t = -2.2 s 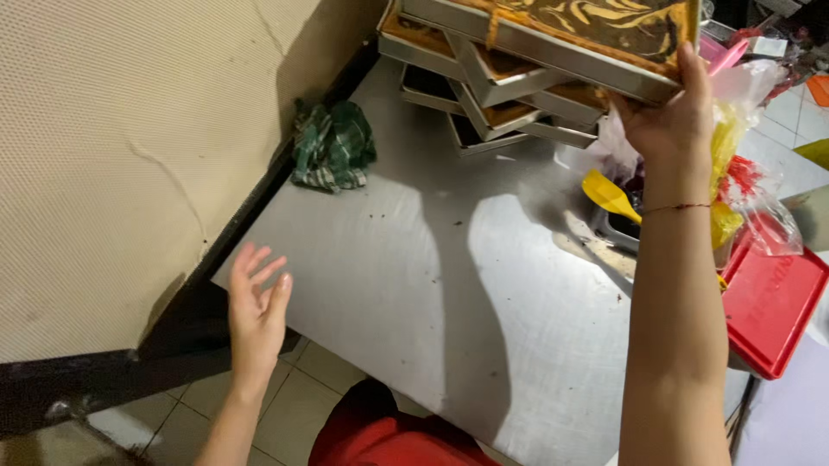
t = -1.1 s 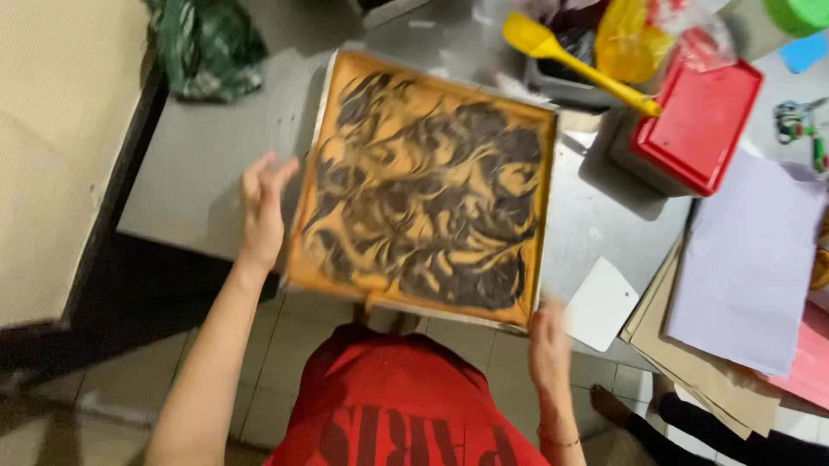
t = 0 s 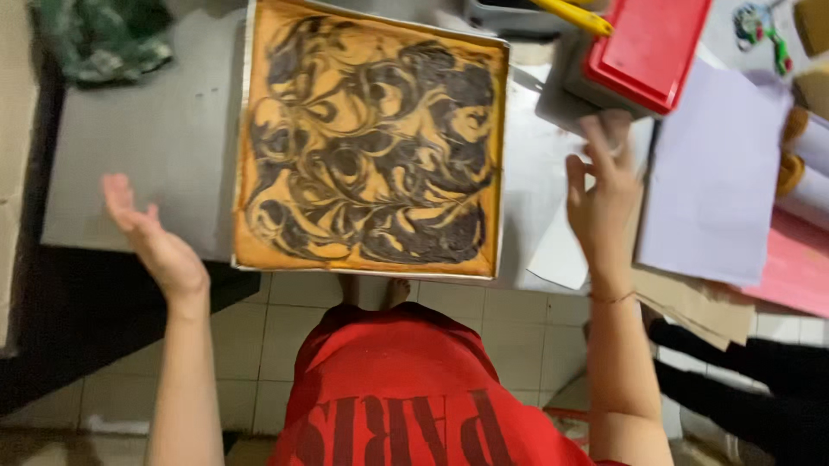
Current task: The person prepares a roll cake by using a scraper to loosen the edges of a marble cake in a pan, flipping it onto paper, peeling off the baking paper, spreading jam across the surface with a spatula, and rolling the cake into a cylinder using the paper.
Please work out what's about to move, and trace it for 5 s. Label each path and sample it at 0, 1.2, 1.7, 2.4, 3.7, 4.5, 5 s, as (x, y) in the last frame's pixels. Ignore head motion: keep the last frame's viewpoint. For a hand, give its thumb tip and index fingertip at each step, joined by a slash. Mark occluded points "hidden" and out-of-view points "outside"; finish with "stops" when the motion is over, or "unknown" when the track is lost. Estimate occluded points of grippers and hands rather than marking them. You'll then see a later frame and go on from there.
square metal baking pan: (372, 142) (372, 142) (370, 159) (365, 149) (366, 137) (382, 140) (382, 136)
marble sheet cake: (372, 142) (372, 142) (370, 159) (365, 149) (366, 137) (382, 140) (382, 136)
white plastic scraper: (560, 252) (532, 217) (439, 256) (283, 263) hidden (275, 242) (280, 197)
left hand: (124, 227)/(110, 189) (140, 220)/(152, 171) (227, 192)/(220, 153) (171, 213)/(208, 149) (219, 246)/(246, 170) (226, 54)/(230, 29) (229, 37)/(288, 10)
right hand: (578, 162)/(582, 128) (547, 222)/(562, 227) (469, 264)/(491, 253) (336, 265)/(367, 264) (342, 277)/(332, 278) (338, 248)/(363, 219) (331, 229)/(358, 209)

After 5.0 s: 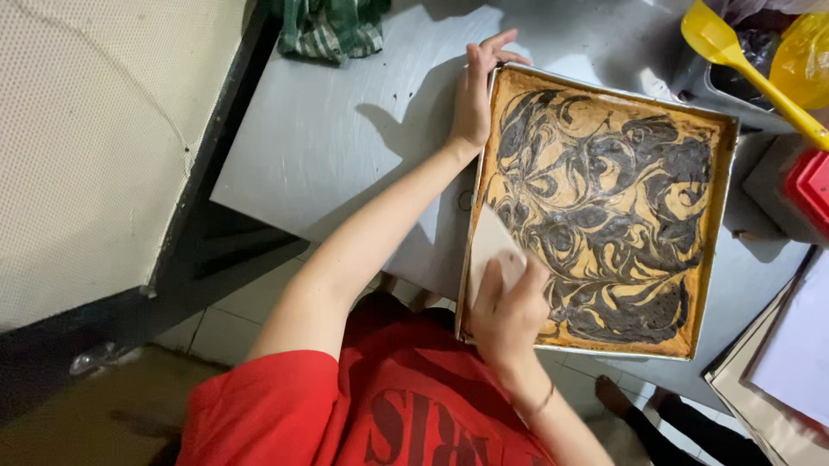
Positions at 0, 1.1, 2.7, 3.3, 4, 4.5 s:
square metal baking pan: (596, 211) (617, 220) (585, 219) (619, 222) (612, 229) (621, 229)
marble sheet cake: (596, 211) (617, 220) (584, 219) (617, 221) (609, 229) (618, 229)
white plastic scraper: (495, 252) (718, 55) (801, 138) (757, 315) (744, 146) (778, 157)
left hand: (472, 60)/(520, 38) (474, 79)/(478, 46) (474, 96)/(477, 66) (461, 208)/(462, 176) (468, 215)/(469, 183) (469, 213)/(470, 185)
right hand: (493, 273)/(524, 261) (725, 63)/(793, 25) (817, 146)/outside (767, 318)/(784, 312) (751, 173)/(759, 156) (822, 125)/(814, 124)

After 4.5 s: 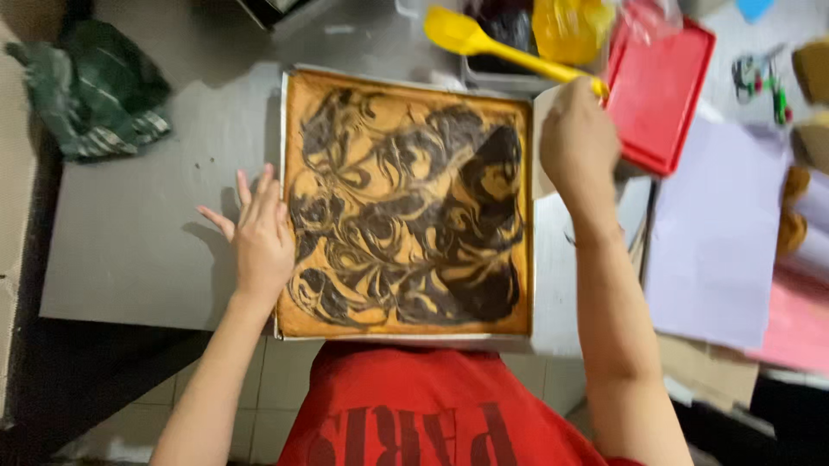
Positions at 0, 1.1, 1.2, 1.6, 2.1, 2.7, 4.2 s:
white paper sheet: (716, 233) (716, 233) (716, 233) (716, 233) (802, 253) (688, 230) (408, 205)
left hand: (279, 209)/(281, 184) (277, 216)/(272, 182) (245, 223)/(239, 183) (348, 206)/(330, 141) (528, 237)/(525, 168) (650, 200)/(648, 186) (288, 76)/(276, 99)

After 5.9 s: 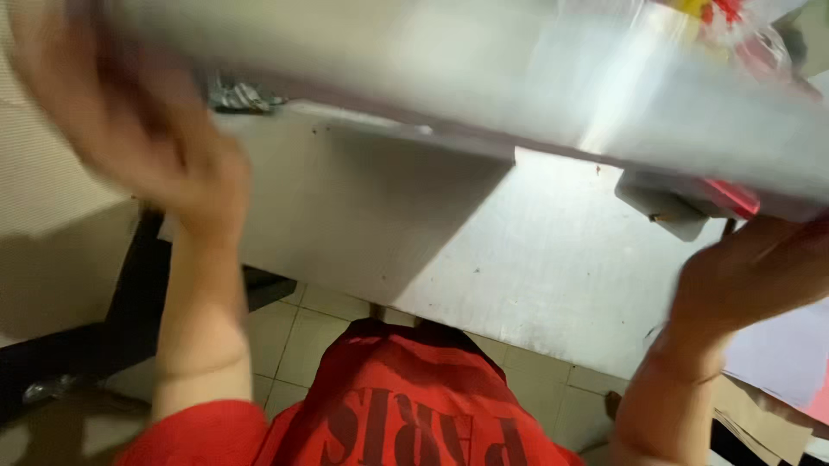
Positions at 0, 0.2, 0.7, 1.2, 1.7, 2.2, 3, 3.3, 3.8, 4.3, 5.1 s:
square metal baking pan: (466, 84) (409, 191) (463, 212) (488, 203) (492, 204) (501, 207) (507, 209) (506, 195) (687, 247) outside outside
white paper sheet: (427, 129) (453, 324) (369, 135) stops
right hand: (778, 225)/(769, 218) (573, 324)/(590, 332) (557, 358)/(560, 366) (602, 322)/(596, 320) (602, 314)/(604, 307) (641, 310)/(642, 298) (645, 330)/(641, 313) (630, 333)/(631, 317) outside/(789, 437) unknown

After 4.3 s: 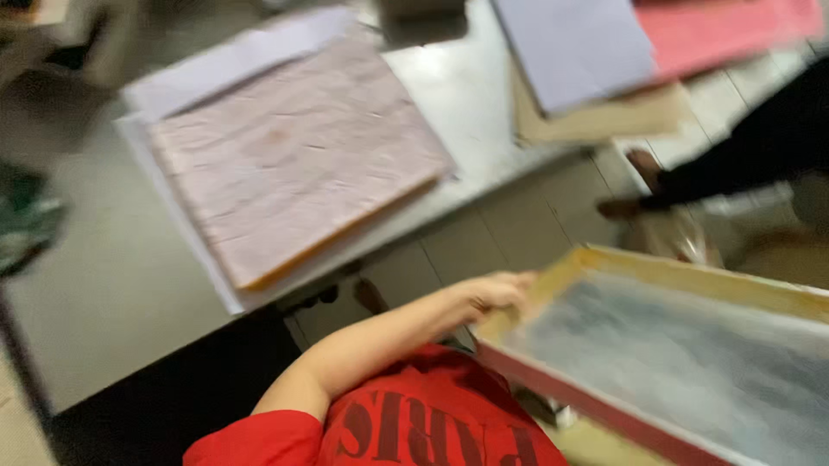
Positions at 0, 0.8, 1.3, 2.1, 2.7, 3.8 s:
square metal baking pan: (674, 362) (551, 390) (561, 376) (565, 397) (574, 376) hidden
left hand: (542, 314)/(539, 285) (389, 328)/(373, 320) (368, 323)/(351, 312) (370, 310)/(351, 302) (365, 318)/(345, 310) (60, 234)/(59, 199)

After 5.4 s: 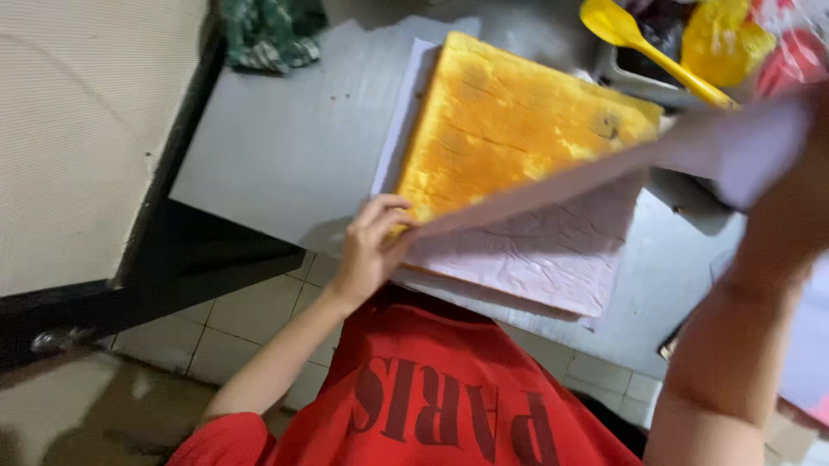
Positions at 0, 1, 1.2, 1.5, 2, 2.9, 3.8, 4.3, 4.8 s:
wrinkled baking paper liner: (570, 214) (510, 171) (509, 168) (514, 170) (522, 170) (655, 153) (783, 165) (570, 173) (531, 189)
left hand: (421, 237)/(416, 232) (381, 244)/(371, 246) (380, 246)/(370, 248) (383, 245)/(374, 247) (434, 264)/(424, 269) (684, 285)/(656, 284) (804, 195)/outside (543, 183)/(573, 169) (521, 218)/(527, 203)
right hand: (801, 76)/(793, 75) (598, 317)/(603, 328) (616, 309)/(623, 320) (631, 210)/(633, 213) (634, 198)/(637, 204) (627, 318)/(623, 320) outside (575, 218)/(580, 183) (520, 250)/(559, 234)

